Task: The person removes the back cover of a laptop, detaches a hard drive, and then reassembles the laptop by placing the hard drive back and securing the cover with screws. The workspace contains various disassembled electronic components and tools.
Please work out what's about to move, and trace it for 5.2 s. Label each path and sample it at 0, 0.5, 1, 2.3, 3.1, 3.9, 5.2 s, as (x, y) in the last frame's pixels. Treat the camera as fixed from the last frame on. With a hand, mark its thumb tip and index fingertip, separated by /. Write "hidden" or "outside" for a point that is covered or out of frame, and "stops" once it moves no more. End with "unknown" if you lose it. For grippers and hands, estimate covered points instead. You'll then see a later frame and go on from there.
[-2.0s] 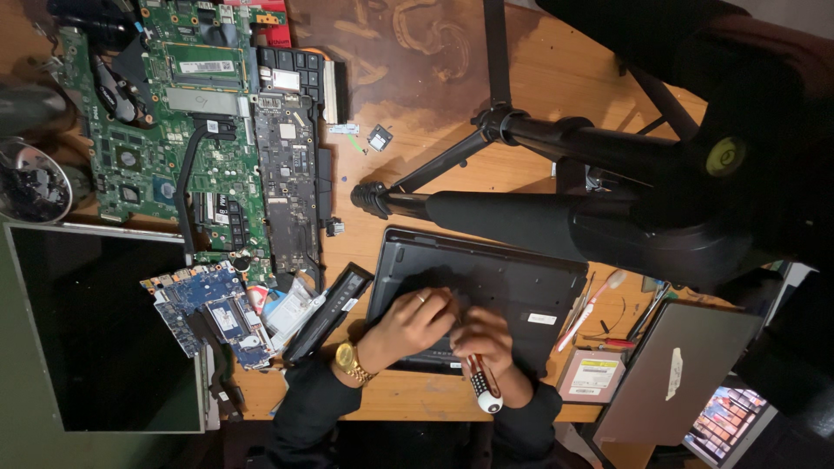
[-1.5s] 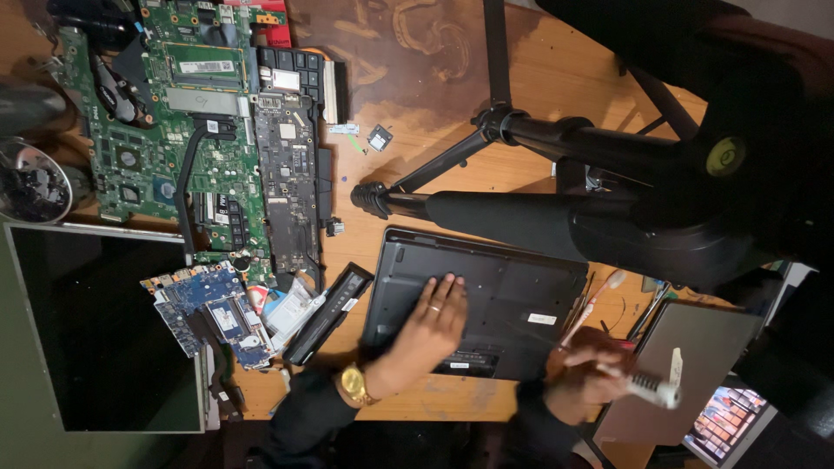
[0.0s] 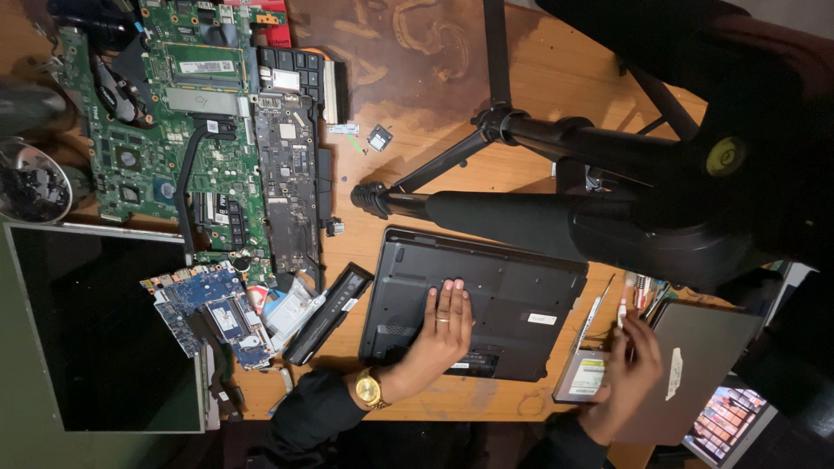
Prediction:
silver laptop drive with label: (584, 377) (588, 378) (575, 397) (521, 401) (581, 381) (544, 423) (577, 359)
left hand: (470, 318)/(462, 292) (498, 371)/(502, 329) (480, 374)/(503, 349) (492, 399)/(502, 385) (499, 393)/(510, 367) (496, 428)/(513, 388) (466, 362)/(474, 327)
right hand: (619, 333)/(624, 324) (546, 387)/(596, 370) (534, 410)/(596, 385) (585, 378)/(582, 361) (597, 385)/(621, 374) (534, 431)/(564, 458) (605, 356)/(624, 334)

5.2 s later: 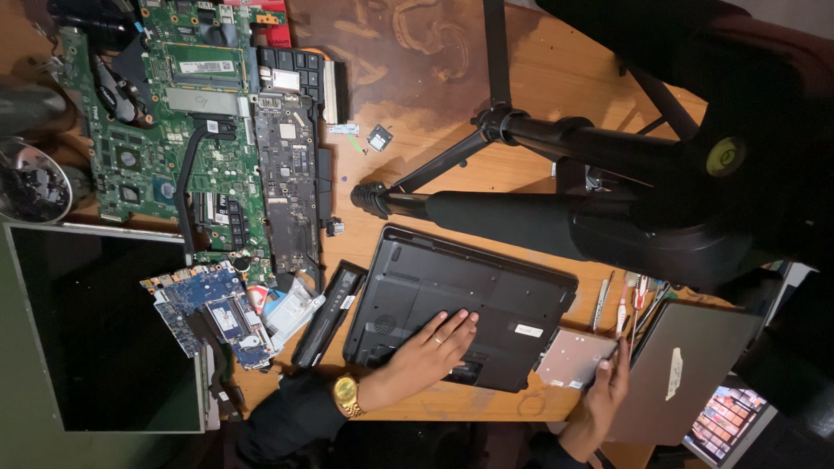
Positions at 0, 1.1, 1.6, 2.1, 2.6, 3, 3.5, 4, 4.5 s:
silver laptop drive with label: (575, 360) (570, 353) (569, 352) (562, 352) (561, 352) (563, 347) (561, 344) hidden hidden
right hand: (604, 356)/(623, 334) (577, 354)/(607, 351) (567, 356)/(593, 349) (561, 357)/(580, 349) (574, 358)/(589, 345) (578, 358)/(593, 340) (574, 356)/(588, 337) (544, 358)/(556, 336) (549, 357)/(553, 339)

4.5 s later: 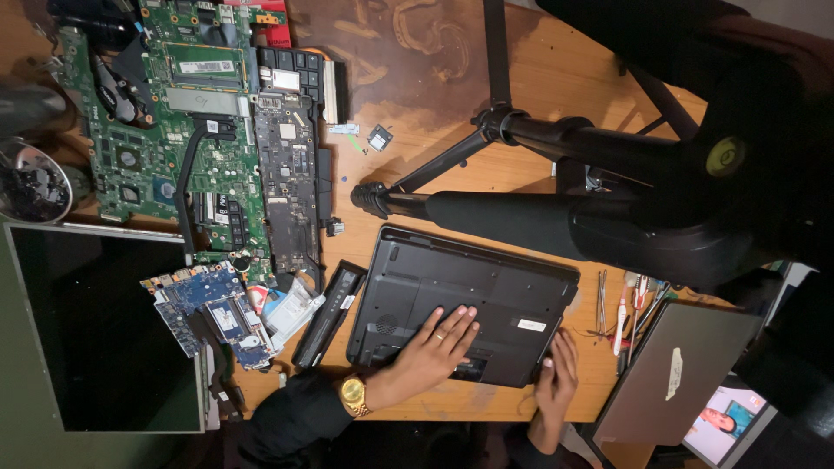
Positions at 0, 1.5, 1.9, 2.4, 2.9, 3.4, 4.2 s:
screwdriver with stars-and-stripes handle: (639, 300) (639, 300) (639, 300) (639, 300) (638, 299) (597, 401) (593, 401)
left hand: (469, 360)/(474, 323) (468, 366)/(469, 333) (491, 413)/(492, 406) (498, 402)/(500, 397) (490, 389)/(499, 378) (485, 366)/(489, 361) (486, 371)/(484, 367)
right hand: (549, 357)/(552, 339) (589, 349)/(598, 349) (497, 404)/(507, 406) (611, 376)/(625, 372) (637, 326)/(634, 320) (590, 395)/(573, 391) (578, 395)/(565, 390)

